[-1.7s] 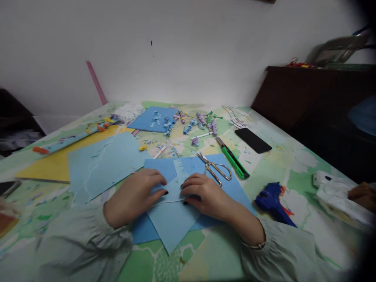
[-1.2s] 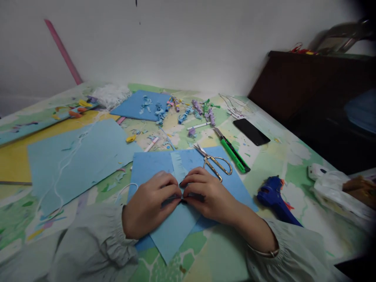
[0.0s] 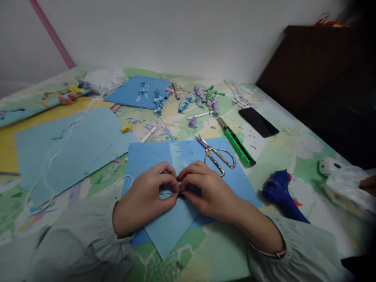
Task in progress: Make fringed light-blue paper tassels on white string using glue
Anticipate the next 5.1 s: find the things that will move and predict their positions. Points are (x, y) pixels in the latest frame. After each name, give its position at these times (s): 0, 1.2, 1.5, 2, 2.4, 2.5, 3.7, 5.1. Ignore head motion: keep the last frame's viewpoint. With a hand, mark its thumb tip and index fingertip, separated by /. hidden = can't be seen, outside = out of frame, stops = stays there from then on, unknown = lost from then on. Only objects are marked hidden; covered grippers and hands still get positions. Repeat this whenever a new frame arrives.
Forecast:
fringed light-blue paper strip: (177, 161) (175, 161) (176, 160) (176, 162) (177, 163) (177, 163) (170, 160) (169, 152)
short white string: (126, 177) (124, 177) (125, 177) (126, 176) (127, 177) (127, 177) (124, 177) (164, 170)
left hand: (174, 191)/(178, 195) (174, 196)/(180, 198) (176, 202)/(181, 203) (177, 200)/(182, 200) (180, 197)/(181, 198) (180, 197)/(180, 199) (171, 188)/(176, 193) (169, 180)/(179, 179)
right hand: (184, 191)/(182, 195) (183, 193)/(180, 194) (183, 192)/(181, 192) (191, 193)/(182, 188) (197, 185)/(189, 185) (197, 187)/(189, 188) (183, 190)/(180, 193) (183, 178)/(179, 180)

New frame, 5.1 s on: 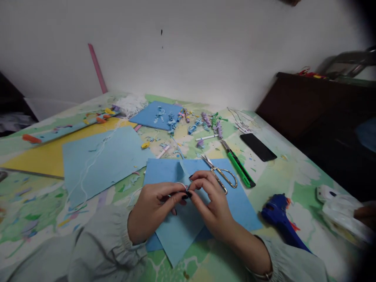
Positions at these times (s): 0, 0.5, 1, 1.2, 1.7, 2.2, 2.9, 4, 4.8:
fringed light-blue paper strip: (183, 169) (178, 180) (181, 180) (184, 181) (185, 183) (185, 184) (186, 182) (193, 198) (191, 204)
short white string: (180, 184) (182, 187) (184, 188) (186, 189) (187, 191) (186, 192) (138, 194) (150, 193) (151, 192)
left hand: (183, 192)/(191, 193) (183, 194)/(191, 195) (181, 195)/(187, 195) (181, 196)/(188, 194) (182, 197)/(189, 195) (182, 196)/(188, 196) (183, 199)/(190, 200) (195, 190)/(193, 197) (190, 192)/(194, 198)

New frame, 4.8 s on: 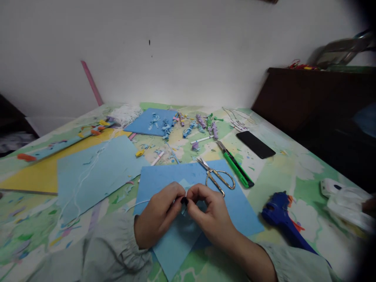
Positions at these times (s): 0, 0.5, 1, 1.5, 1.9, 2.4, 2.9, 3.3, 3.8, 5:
fringed light-blue paper strip: (184, 211) (182, 215) (182, 213) (184, 214) (182, 215) (181, 211) (182, 209) (183, 211) (184, 216) (177, 215)
short white string: (141, 202) (183, 201) stops
left hand: (182, 198)/(187, 204) (185, 203)/(183, 206) (181, 204)/(182, 207) (180, 203)/(181, 208) (182, 203)/(181, 206) (181, 202)/(183, 205) (179, 202)/(184, 204) (177, 200)/(181, 203) (178, 202)/(184, 207) (180, 208)/(187, 206)

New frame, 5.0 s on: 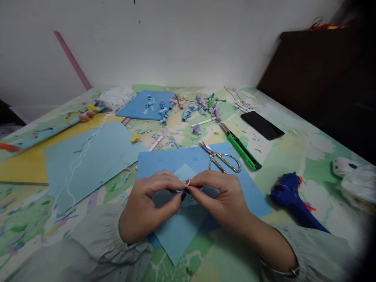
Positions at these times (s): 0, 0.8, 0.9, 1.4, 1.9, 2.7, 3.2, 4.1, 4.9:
fringed light-blue paper strip: (180, 201) (157, 221) (155, 224) (159, 222) stops
short white string: (186, 185) (185, 182) (187, 181) (189, 179) (191, 177) (187, 180) (185, 182) (187, 185) (185, 186)
left hand: (182, 194)/(191, 191) (178, 190)/(192, 189) (181, 190)/(193, 189) (184, 191)/(195, 183) (185, 192)/(196, 179) (182, 185)/(189, 184) (180, 186)/(185, 188) (185, 188)/(187, 190) (183, 188)/(186, 191)
right hand: (191, 187)/(186, 188) (195, 185)/(182, 186) (195, 185)/(184, 186) (198, 180)/(191, 182) (198, 177)/(194, 179) (194, 182)/(191, 183) (192, 187)/(189, 187) (188, 191)/(189, 191) (187, 188)/(191, 189)

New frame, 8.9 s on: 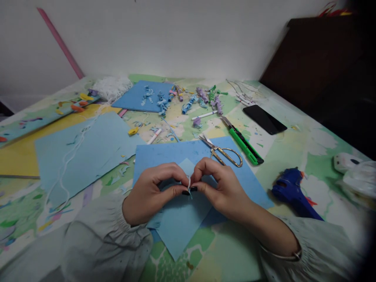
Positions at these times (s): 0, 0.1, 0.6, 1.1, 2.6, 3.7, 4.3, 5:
fringed light-blue paper strip: (158, 219) (157, 218) (157, 216) (161, 211) (161, 218) (166, 216) (166, 213) (165, 212)
short white string: (189, 183) (188, 183) (185, 175) (185, 177) (188, 179) (186, 168) (184, 169) (188, 170)
left hand: (188, 186)/(190, 190) (188, 186)/(192, 189) (187, 182)/(186, 184) (189, 182)/(187, 184) (182, 182)/(187, 185) (181, 175)/(186, 176) (181, 174)/(184, 177) (184, 175)/(191, 173)
right hand: (196, 184)/(195, 185) (195, 183)/(196, 184) (194, 186)/(191, 184) (192, 186)/(189, 186) (190, 181)/(194, 181) (193, 175)/(187, 169) (190, 177)/(186, 171) (191, 177)/(194, 162)

